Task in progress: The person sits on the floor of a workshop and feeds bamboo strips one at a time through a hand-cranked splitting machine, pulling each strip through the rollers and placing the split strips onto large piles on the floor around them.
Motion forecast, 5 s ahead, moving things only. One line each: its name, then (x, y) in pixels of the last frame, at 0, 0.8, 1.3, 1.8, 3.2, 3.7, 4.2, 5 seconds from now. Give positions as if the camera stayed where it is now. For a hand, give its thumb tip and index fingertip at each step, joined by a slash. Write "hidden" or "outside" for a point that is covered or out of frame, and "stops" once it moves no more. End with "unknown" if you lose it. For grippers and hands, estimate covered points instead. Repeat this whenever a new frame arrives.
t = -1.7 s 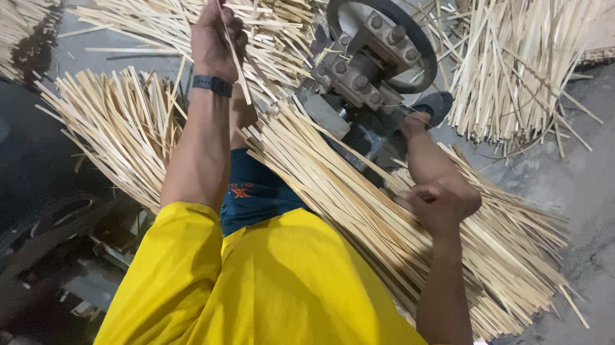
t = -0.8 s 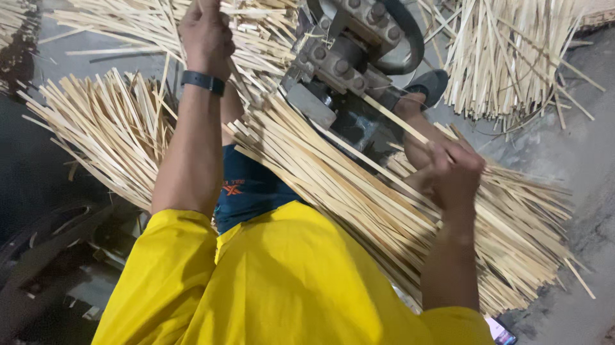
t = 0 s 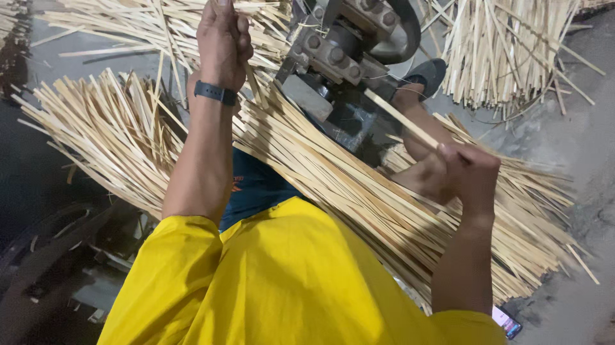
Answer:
handful of split bamboo strips: (235, 38) (255, 32) (256, 31) (252, 32) hidden hidden hidden hidden
bamboo strip: (461, 161) (267, 27) hidden hidden hidden hidden hidden hidden
bamboo strip: hidden hidden (401, 162) (424, 130) hidden hidden hidden hidden
left hand: outside/(236, 6) (263, 3)/(268, 18) (265, 6)/(265, 24) (264, 7)/(264, 22) (164, 124)/(101, 122) unknown
right hand: (445, 146)/(446, 149) (352, 155)/(353, 154) (375, 158)/(379, 155) (420, 127)/(423, 122) (434, 109)/(436, 95) unknown

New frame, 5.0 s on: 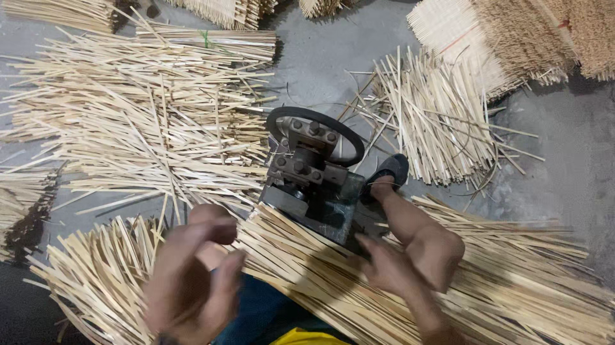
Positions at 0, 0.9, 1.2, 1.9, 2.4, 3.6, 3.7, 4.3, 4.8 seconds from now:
large bundle of long bamboo strips: (370, 302) (365, 261) (358, 256) (393, 264) stops
bamboo strip: hidden hidden hidden (447, 221) (379, 198) hidden hidden hidden hidden
bamboo strip: hidden hidden hidden hidden hidden (363, 192) (353, 187) (196, 127) hidden
left hand: (252, 266)/(216, 253) (320, 266)/(330, 234) (312, 260)/(328, 236) (231, 140)/(239, 144) (242, 137)/(245, 141) (246, 137)/(245, 134) (249, 138)/(243, 134) (237, 143)/(236, 141) (224, 134)/(235, 129)
right hand: (355, 264)/(357, 235) (364, 238)/(367, 233) (364, 239)/(369, 224) (433, 220)/(439, 220) (390, 212)/(395, 205) (379, 205)/(381, 193) (375, 202)/(379, 189) (366, 234)/(366, 230) (370, 215)/(378, 194)

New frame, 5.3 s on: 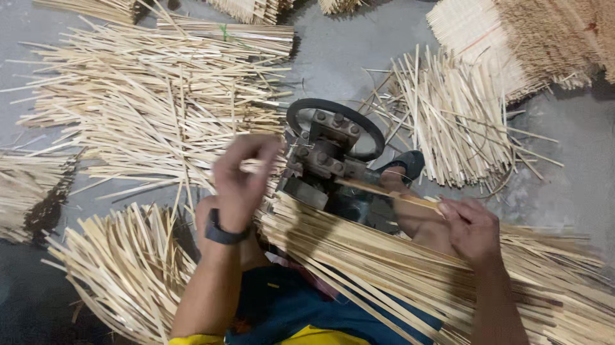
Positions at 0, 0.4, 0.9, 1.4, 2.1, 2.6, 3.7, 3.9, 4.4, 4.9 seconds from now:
bamboo strip: (442, 208) (374, 191) (182, 99) (167, 104) hidden hidden hidden hidden hidden hidden
bamboo strip: hidden hidden hidden hidden hidden (414, 235) (180, 94) (178, 98) hidden hidden
bamboo strip: hidden hidden hidden hidden hidden hidden hidden hidden (430, 238) (390, 200)
handful of split bamboo strips: hidden hidden hidden hidden (206, 118) (223, 125) (240, 136) (236, 136) (209, 114) (226, 114)
left hand: (285, 154)/(278, 141) (270, 138)/(262, 133) (264, 132)/(272, 129) (251, 129)/(264, 127) (217, 126)/(234, 127) (224, 128)/(243, 126) (254, 130)/(262, 132) (251, 128)/(256, 133) (218, 130)/(232, 126) (253, 130)/(258, 137)
right hand: (442, 207)/(439, 200) (398, 204)/(400, 201) (377, 235)/(380, 228) (397, 242)/(393, 234) (390, 210)/(389, 203) (412, 236)/(414, 232) (381, 237)/(382, 230) (376, 246)/(378, 240) (421, 239)/(420, 232) (403, 205)/(409, 207)

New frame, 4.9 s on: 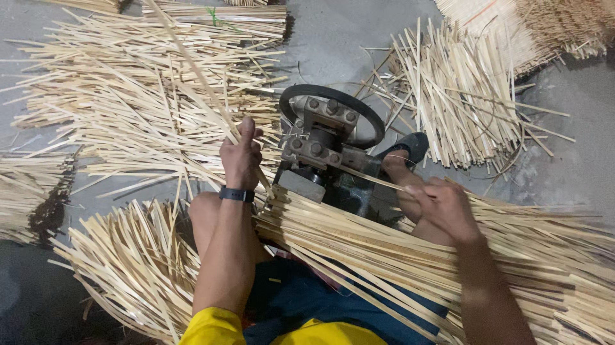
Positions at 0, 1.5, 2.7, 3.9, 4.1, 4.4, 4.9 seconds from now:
bamboo strip: hidden (453, 221) (183, 99) hidden hidden hidden hidden
bamboo strip: hidden hidden hidden (395, 191) (369, 177) hidden hidden
handful of split bamboo strips: (216, 103) (216, 104) (207, 113) (213, 107) (218, 100) (216, 101) (425, 164)
left hand: (245, 119)/(252, 126) (240, 119)/(251, 125) (230, 116)/(238, 118) (237, 118)/(248, 124) (246, 117)/(253, 126) (241, 118)/(252, 121) (330, 208)/(330, 200)
right hand: (407, 191)/(414, 192) (444, 215)/(441, 213) (402, 233)/(401, 229) (413, 199)/(419, 203) (405, 192)/(407, 190) (397, 196)/(401, 192) (387, 207)/(388, 195)

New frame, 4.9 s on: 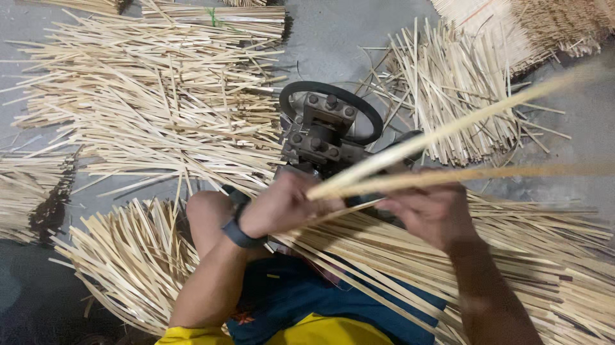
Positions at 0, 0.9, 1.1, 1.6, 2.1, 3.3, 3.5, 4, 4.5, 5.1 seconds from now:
bamboo strip: (384, 200) (367, 173) (270, 105) hidden hidden hidden hidden hidden hidden hidden
bamboo strip: hidden hidden hidden (416, 220) (460, 203) hidden hidden hidden hidden hidden
bamboo strip: hidden hidden hidden hidden hidden (452, 201) (396, 185) (360, 172) hidden hidden
handful of split bamboo strips: (423, 158) (198, 111) (214, 102) (207, 111) (204, 103) (207, 106) (212, 105) (220, 101) (221, 107) (215, 111)
left hand: (330, 202)/(330, 195) (235, 117)/(240, 122) (244, 115)/(253, 120) (227, 118)/(247, 123) (234, 119)/(249, 125) (242, 121)/(251, 129) (249, 121)/(253, 132) (253, 120)/(257, 128) (250, 120)/(257, 129) (242, 119)/(250, 128)
right hand: (386, 202)/(387, 190) (387, 182)/(398, 197) (385, 200)/(385, 201) (405, 221)/(407, 218) (435, 201)/(441, 193) (454, 202)/(456, 201) (417, 199)/(417, 194) (395, 189)/(397, 188) (384, 233)/(386, 224) (413, 228)/(412, 220)

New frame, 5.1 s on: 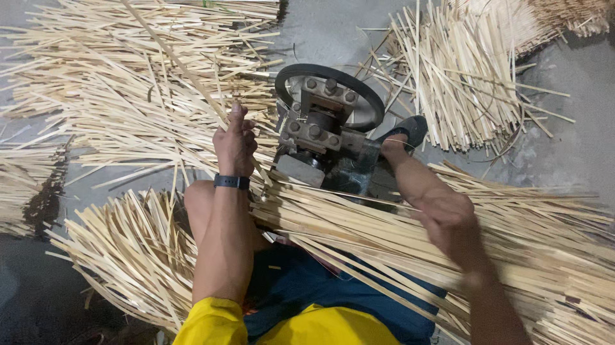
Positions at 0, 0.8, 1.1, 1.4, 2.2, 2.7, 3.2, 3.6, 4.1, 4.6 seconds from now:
bamboo strip: (428, 211) (380, 167) (204, 92) hidden hidden hidden hidden hidden hidden hidden
bamboo strip: hidden hidden hidden (406, 211) (368, 162) (175, 86) hidden hidden hidden hidden
bamboo strip: hidden hidden hidden hidden hidden hidden (417, 216) (458, 190) (352, 156) (158, 82)
handful of split bamboo strips: (207, 96) (219, 85) (221, 87) (201, 94) (211, 83) (212, 89) (190, 98) (195, 96) (211, 86) (197, 92)
left hand: (236, 104)/(245, 113) (254, 107)/(256, 111) (249, 104)/(259, 105) (226, 104)/(240, 103) (249, 102)/(261, 109) (235, 100)/(249, 102) (199, 105)/(221, 104) (216, 102)/(235, 105) (248, 101)/(260, 111) (225, 100)/(238, 106)
right hand: (415, 215)/(413, 206) (415, 183)/(415, 178) (398, 204)/(399, 201) (398, 213)/(398, 210) (400, 178)/(403, 171) (384, 214)/(383, 211) (410, 213)/(409, 211) (467, 193)/(468, 189) (417, 183)/(419, 180) (405, 214)/(407, 210)

